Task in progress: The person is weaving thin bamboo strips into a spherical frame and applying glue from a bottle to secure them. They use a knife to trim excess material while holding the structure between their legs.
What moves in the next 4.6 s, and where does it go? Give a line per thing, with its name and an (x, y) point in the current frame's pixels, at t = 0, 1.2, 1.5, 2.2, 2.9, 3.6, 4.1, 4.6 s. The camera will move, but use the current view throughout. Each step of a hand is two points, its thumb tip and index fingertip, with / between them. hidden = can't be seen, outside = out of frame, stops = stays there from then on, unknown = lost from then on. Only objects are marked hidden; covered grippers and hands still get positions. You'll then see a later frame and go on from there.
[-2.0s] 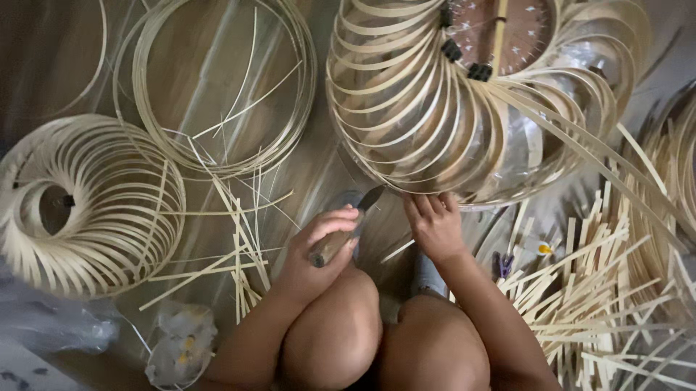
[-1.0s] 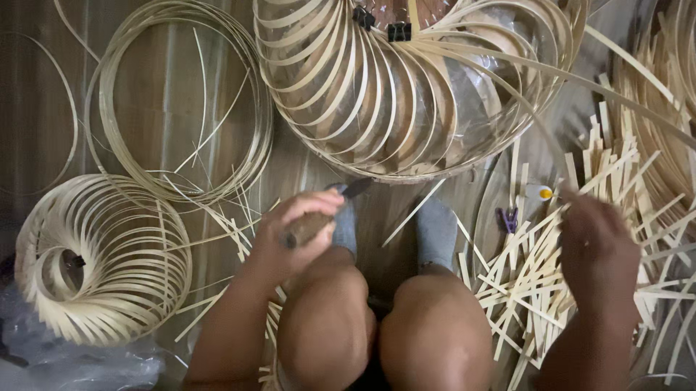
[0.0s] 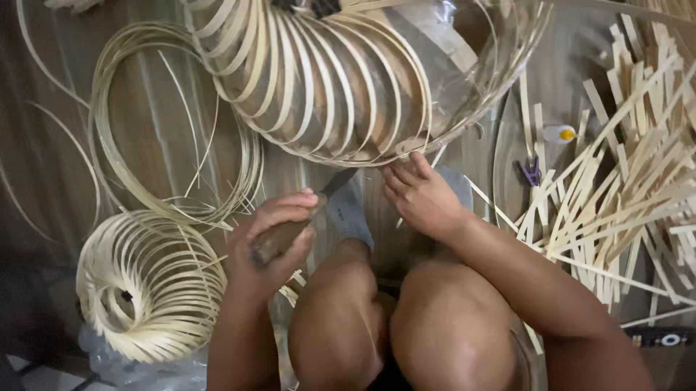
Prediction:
wooden-handled knife: (302, 217) (309, 197) (350, 218) (347, 245) (330, 236) (327, 243) (321, 251) (302, 253)
thin bamboo strip: (425, 100) (437, 103) (433, 103) (398, 97) stops
thin bamboo strip: (620, 8) hidden hidden (580, 37) (552, 31) (497, 46) (431, 78) (408, 67)
left hand: (312, 230)/(304, 213) (325, 200)/(313, 182) (362, 226)/(355, 202) (360, 267)/(351, 237) (339, 268)/(331, 250) (342, 277)/(334, 260) (334, 290)/(323, 269) (315, 287)/(303, 276)
right hand: (401, 200)/(388, 180) (401, 174)/(395, 164) (397, 180)/(391, 166) (620, 88)/(638, 44) (493, 181)/(487, 165) (535, 194)/(553, 181) (397, 178)/(386, 167) (387, 174)/(377, 168)

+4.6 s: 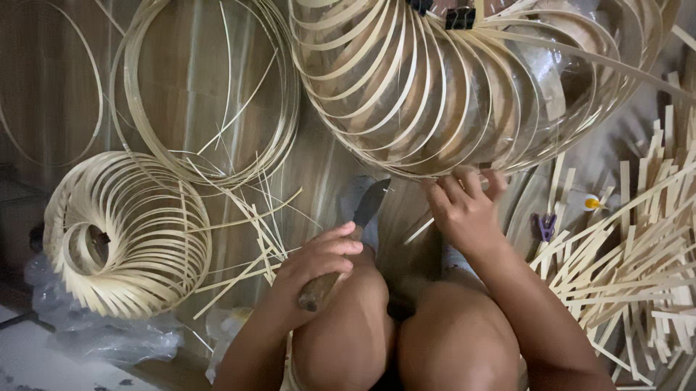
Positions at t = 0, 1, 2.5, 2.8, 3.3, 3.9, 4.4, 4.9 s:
wooden-handled knife: (348, 241) (353, 233) (441, 236) (446, 235) (460, 211) (451, 199) (515, 242) outside
thin bamboo strip: (517, 98) (508, 103) (545, 138) (545, 138) (545, 138) (545, 138) (545, 138) hidden
thin bamboo strip: (593, 58) (593, 58) (600, 133) (590, 140) (558, 143) (549, 143) (532, 139) hidden
left hand: (351, 278)/(346, 264) (351, 269)/(349, 257) (400, 260)/(399, 247) (405, 257)/(405, 241) (435, 214)/(434, 185) (423, 207)/(408, 182) (472, 233)/(479, 208) (418, 206)/(423, 191)
right hand: (435, 188)/(428, 180) (427, 191)/(421, 181) (636, 218)/(646, 198) (572, 246)/(571, 218) (493, 231)/(489, 215) (478, 199)/(472, 190) (469, 192)/(468, 183) (647, 224)/(658, 216)

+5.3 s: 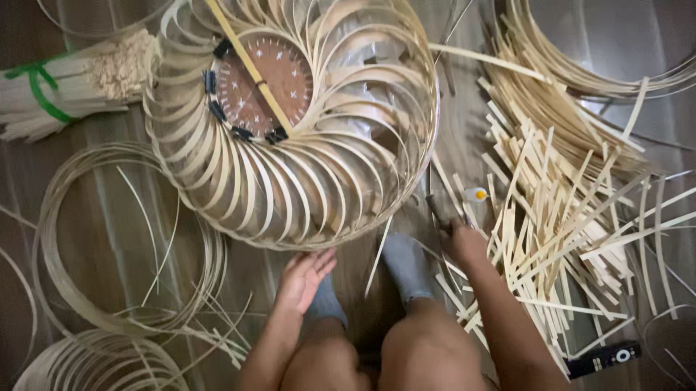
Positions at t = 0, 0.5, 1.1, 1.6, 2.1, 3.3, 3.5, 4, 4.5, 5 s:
large woven bamboo frame: (291, 114) (281, 105) (289, 107) (279, 122) (286, 114) (315, 89) (321, 87) stops
thin bamboo strip: hidden hidden hidden hidden hidden (456, 195) (403, 216) (437, 141) (390, 132) (372, 133)
left hand: (311, 255)/(317, 241) (278, 255)/(286, 242) (245, 235)/(250, 225) (305, 234)/(318, 230) (292, 215)/(304, 213) (298, 236)/(288, 218) (360, 218)/(358, 208) (345, 174)/(323, 139) (340, 164)/(323, 148) (340, 165)/(316, 131)
right hand: (438, 231)/(448, 225) (427, 157)/(417, 161) (459, 235)/(456, 223) (563, 195)/(578, 188) (555, 182)/(569, 174) (451, 198)/(439, 186) (387, 222)/(378, 209) (402, 137)/(390, 126) (364, 129)/(336, 115) (342, 129)/(318, 116)

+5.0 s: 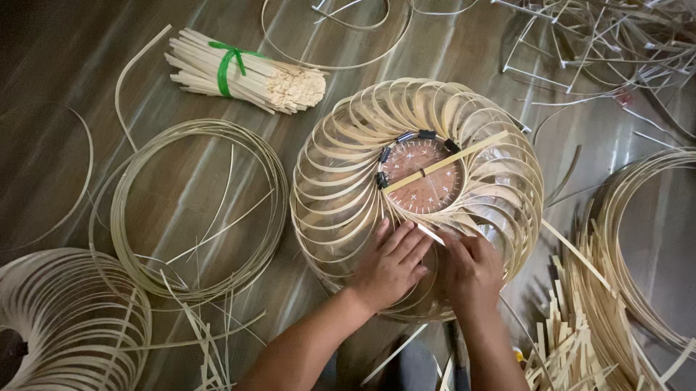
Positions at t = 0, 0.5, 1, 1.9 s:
thin bamboo strip: (473, 266) (476, 287) (465, 269) (462, 245)
right hand: (450, 249)/(443, 231) (515, 272)/(518, 250) (446, 252)/(443, 240) (456, 245)/(456, 234)

